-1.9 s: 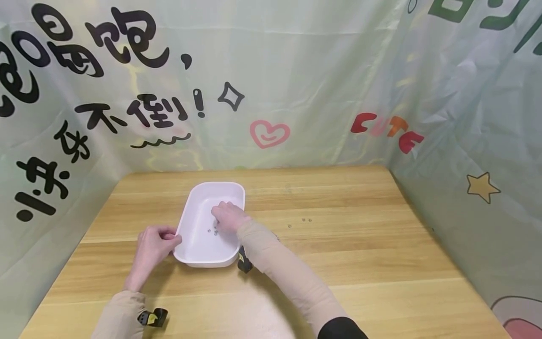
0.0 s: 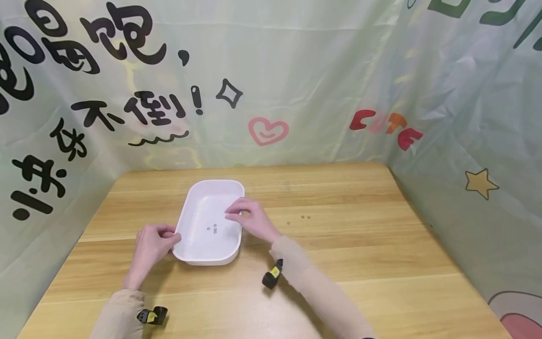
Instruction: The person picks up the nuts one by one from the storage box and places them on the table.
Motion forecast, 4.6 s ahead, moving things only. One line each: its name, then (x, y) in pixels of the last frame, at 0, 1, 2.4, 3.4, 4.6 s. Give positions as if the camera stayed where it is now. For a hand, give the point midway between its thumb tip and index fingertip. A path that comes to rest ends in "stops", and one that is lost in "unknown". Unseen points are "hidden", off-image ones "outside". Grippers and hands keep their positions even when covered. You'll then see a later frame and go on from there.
small metal nut: (225, 215) (304, 231) (303, 224) stops
right hand: (229, 216) (309, 233) (308, 227) (244, 230) (215, 227)

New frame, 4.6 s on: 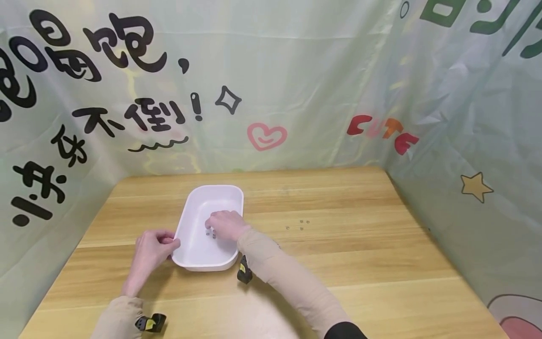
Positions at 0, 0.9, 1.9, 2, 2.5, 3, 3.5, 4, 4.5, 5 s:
small metal nut: (214, 231) (213, 231) (214, 232) (213, 232) (213, 231) (211, 227) (208, 223) (209, 222) (207, 221) (213, 221)
right hand: (215, 231) (219, 233) (220, 231) (221, 233) (218, 233) (217, 230) (214, 225) (213, 225) (211, 224) (216, 221)

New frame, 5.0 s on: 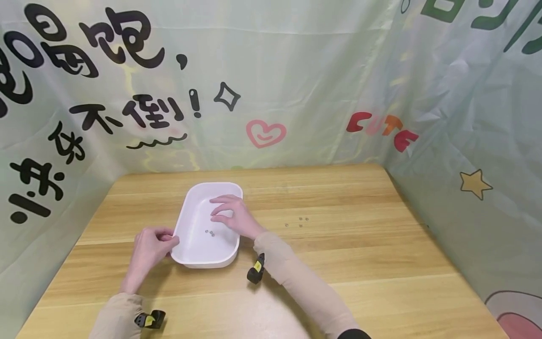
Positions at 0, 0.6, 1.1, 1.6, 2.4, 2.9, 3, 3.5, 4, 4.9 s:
small metal nut: (212, 218) (262, 216) (300, 221) (305, 223) stops
right hand: (215, 218) (265, 217) (305, 221) (309, 225) (310, 224) (317, 212) (311, 212) (256, 216) (215, 231) (213, 234)

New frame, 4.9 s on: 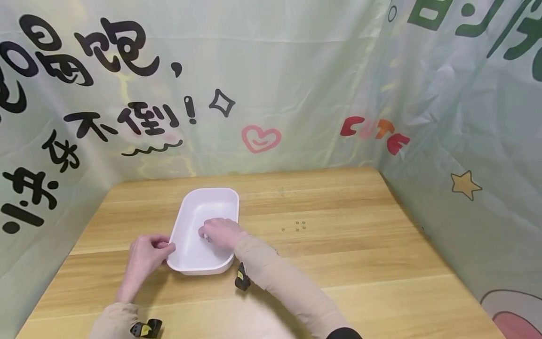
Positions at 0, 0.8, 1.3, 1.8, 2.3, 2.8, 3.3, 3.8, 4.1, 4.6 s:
small metal nut: (202, 237) (203, 224) (203, 236) (205, 235) (206, 235) (206, 235) (206, 235) (205, 236) (204, 236) (200, 231)
right hand: (209, 239) (211, 229) (209, 240) (209, 242) (212, 240) (213, 240) (217, 242) (211, 238) (209, 237) (203, 237)

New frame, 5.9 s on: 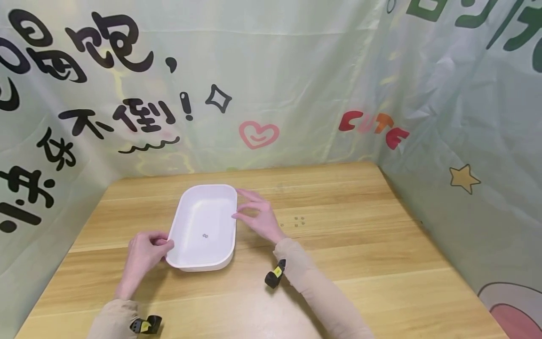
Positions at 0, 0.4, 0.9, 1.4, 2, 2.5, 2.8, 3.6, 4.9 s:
small metal nut: (233, 216) (260, 215) (293, 216) (304, 218) (307, 218) stops
right hand: (238, 216) (264, 215) (298, 217) (311, 220) (312, 220) (313, 219) (315, 213) (316, 191) (208, 236)

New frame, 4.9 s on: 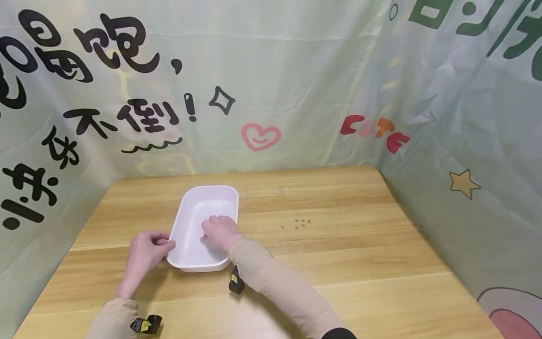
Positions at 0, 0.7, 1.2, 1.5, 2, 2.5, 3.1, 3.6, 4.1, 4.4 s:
small metal nut: (204, 236) (204, 236) (205, 234) (204, 235) (205, 235) (204, 234) (205, 229) (200, 221) (217, 213) (239, 215)
right hand: (209, 237) (207, 236) (210, 237) (210, 237) (211, 238) (210, 237) (212, 235) (203, 224) (219, 216) (243, 218)

